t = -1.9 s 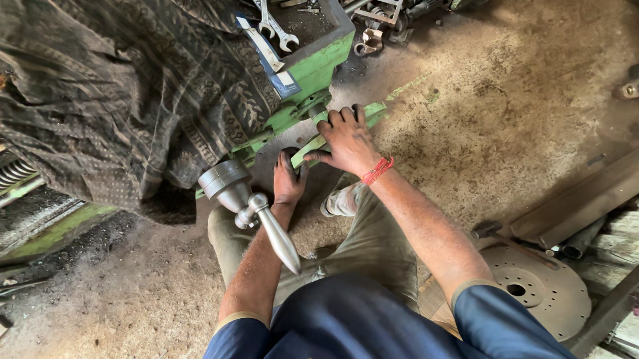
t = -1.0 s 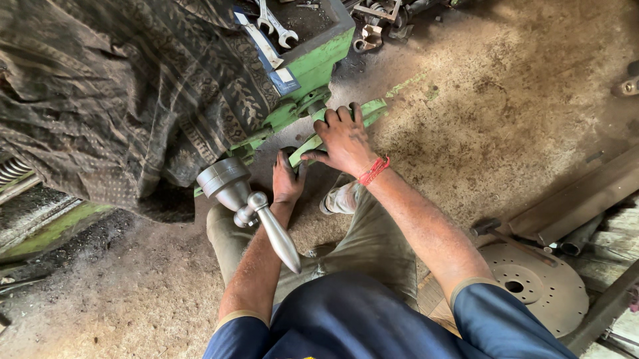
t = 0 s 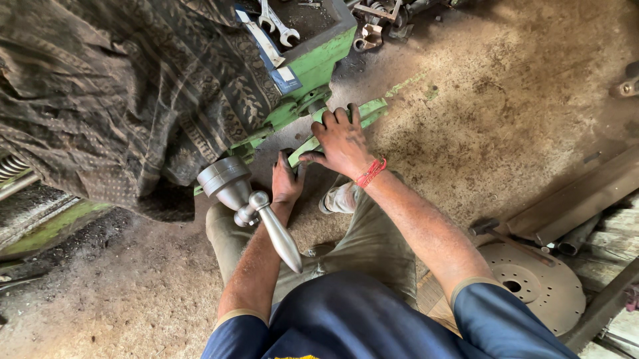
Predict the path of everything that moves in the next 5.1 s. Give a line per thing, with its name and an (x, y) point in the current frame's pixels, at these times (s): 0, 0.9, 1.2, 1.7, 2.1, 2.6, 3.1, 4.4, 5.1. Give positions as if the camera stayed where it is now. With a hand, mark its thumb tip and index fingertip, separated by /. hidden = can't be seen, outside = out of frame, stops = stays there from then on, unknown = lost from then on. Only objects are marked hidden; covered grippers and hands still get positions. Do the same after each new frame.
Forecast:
right hand: (301, 162)/(322, 130) (301, 162)/(319, 132) (302, 164)/(318, 132) (301, 162)/(316, 133) (303, 163)/(315, 134) (310, 161)/(324, 130) (313, 160)/(337, 136) (308, 167)/(326, 140) (307, 169)/(325, 140)

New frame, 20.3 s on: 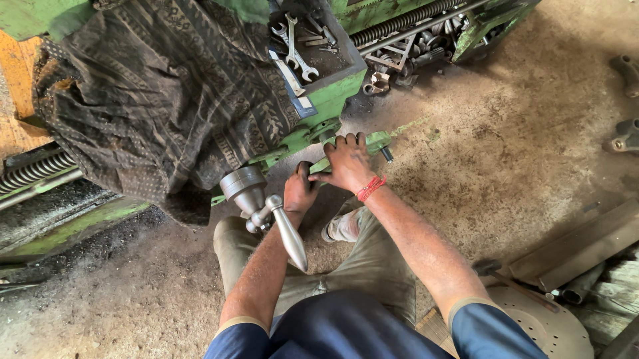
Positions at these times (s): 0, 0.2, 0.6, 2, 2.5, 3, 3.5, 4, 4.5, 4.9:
right hand: (312, 183)/(331, 149) (312, 184)/(332, 149) (312, 191)/(330, 160) (308, 184)/(327, 152) (312, 187)/(326, 155) (325, 177)/(349, 154) (321, 177)/(346, 154) (321, 174)/(343, 148) (319, 174)/(341, 151) (318, 178)/(339, 152)

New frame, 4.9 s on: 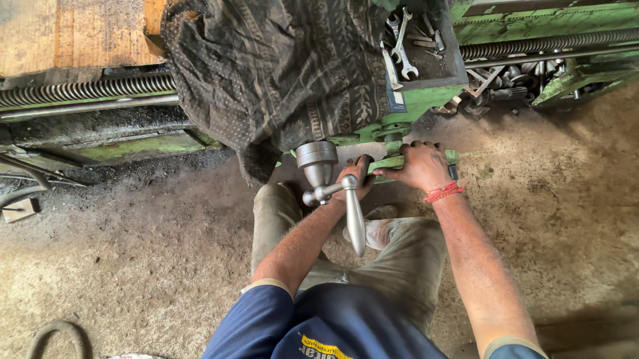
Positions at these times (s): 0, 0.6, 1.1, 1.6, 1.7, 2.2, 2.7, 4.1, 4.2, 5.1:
green lathe handwheel: (412, 165) (410, 166) (418, 166) (408, 178) stops
left hand: (374, 177)/(370, 161) (372, 176)/(367, 162) (372, 179)/(369, 162) (363, 195)/(358, 177) (362, 195)/(359, 178) (362, 191)/(359, 178) (362, 190)/(359, 176) (371, 193)/(362, 174) stops
right hand: (375, 177)/(401, 160) (374, 178)/(402, 162) (379, 177)/(406, 151) (371, 187)/(396, 166) (371, 188)/(395, 167) (367, 190)/(392, 170) (364, 190)/(390, 171) (359, 192)/(382, 172) (358, 192)/(382, 172) (383, 186)/(407, 170)

